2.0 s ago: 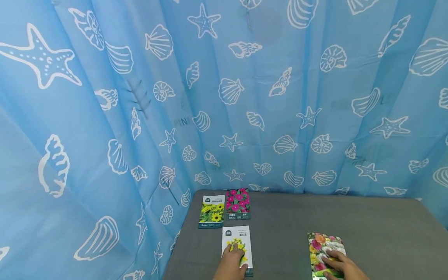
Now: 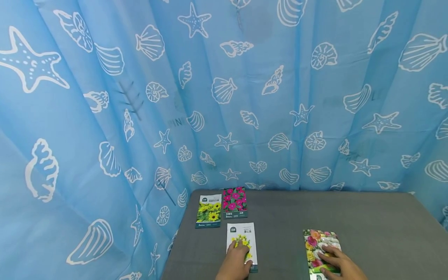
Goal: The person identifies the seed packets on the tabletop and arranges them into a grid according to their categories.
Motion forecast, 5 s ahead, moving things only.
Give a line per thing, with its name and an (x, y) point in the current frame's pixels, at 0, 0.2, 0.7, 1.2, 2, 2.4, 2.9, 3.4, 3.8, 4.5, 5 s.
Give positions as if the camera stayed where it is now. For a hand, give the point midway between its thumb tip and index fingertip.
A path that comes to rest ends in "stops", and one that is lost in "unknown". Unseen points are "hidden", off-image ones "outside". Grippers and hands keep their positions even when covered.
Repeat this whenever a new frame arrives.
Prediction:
white seed packet with yellow flower bunch: (242, 247) (243, 247) (246, 246) (251, 248) (257, 249) (261, 250) (265, 249) (269, 249) (272, 249) (276, 249) (277, 250)
left hand: (256, 257) (258, 257) (260, 257) (265, 260) (272, 261) (276, 262) (280, 262) (284, 263) (287, 264) (292, 264) (293, 264)

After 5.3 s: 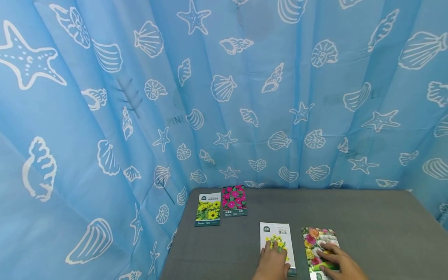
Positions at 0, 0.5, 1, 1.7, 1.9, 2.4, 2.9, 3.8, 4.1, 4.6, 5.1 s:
left hand: (293, 261) (294, 265) (294, 266) (293, 266) (293, 266) (289, 255) (273, 239) (256, 219) (253, 213) (250, 210) (246, 209)

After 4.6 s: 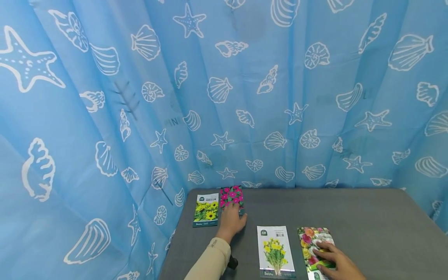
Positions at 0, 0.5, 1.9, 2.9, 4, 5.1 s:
magenta flower seed packet: (232, 201) (231, 201) (231, 201) (234, 202) (240, 203) (244, 203)
left hand: (247, 210) (243, 209) (243, 209) (246, 211) (252, 212) (257, 212)

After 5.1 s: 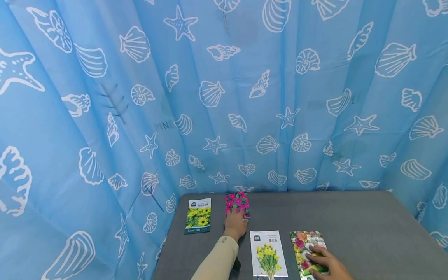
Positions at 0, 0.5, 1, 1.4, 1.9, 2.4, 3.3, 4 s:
magenta flower seed packet: (237, 208) (240, 208) (244, 208) (247, 208) (250, 208) (254, 209) (259, 209) (258, 209)
left hand: (250, 216) (253, 217) (257, 217) (260, 218) (264, 218) (268, 219) stops

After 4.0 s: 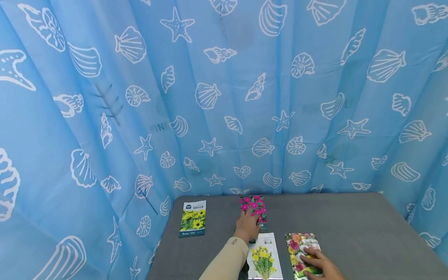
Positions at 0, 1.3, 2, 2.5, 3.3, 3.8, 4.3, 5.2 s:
magenta flower seed packet: (253, 212) (255, 212) (258, 212) (260, 212) (264, 212) (265, 212) (268, 212) (272, 212)
left hand: (264, 221) (266, 222) (270, 222) (273, 223) (277, 223) (280, 223) (282, 223) (286, 224)

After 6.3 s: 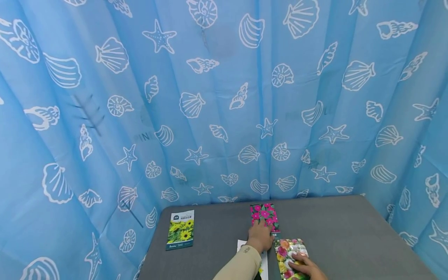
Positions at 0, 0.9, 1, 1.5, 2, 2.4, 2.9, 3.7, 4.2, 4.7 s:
magenta flower seed packet: (265, 219) (267, 219) (267, 219) (269, 218) (271, 218) (273, 219) (274, 219) (277, 220) stops
left hand: (279, 231) (281, 231) (281, 231) (284, 231) (286, 231) (287, 231) (289, 232) (293, 232) (291, 231) (292, 228)

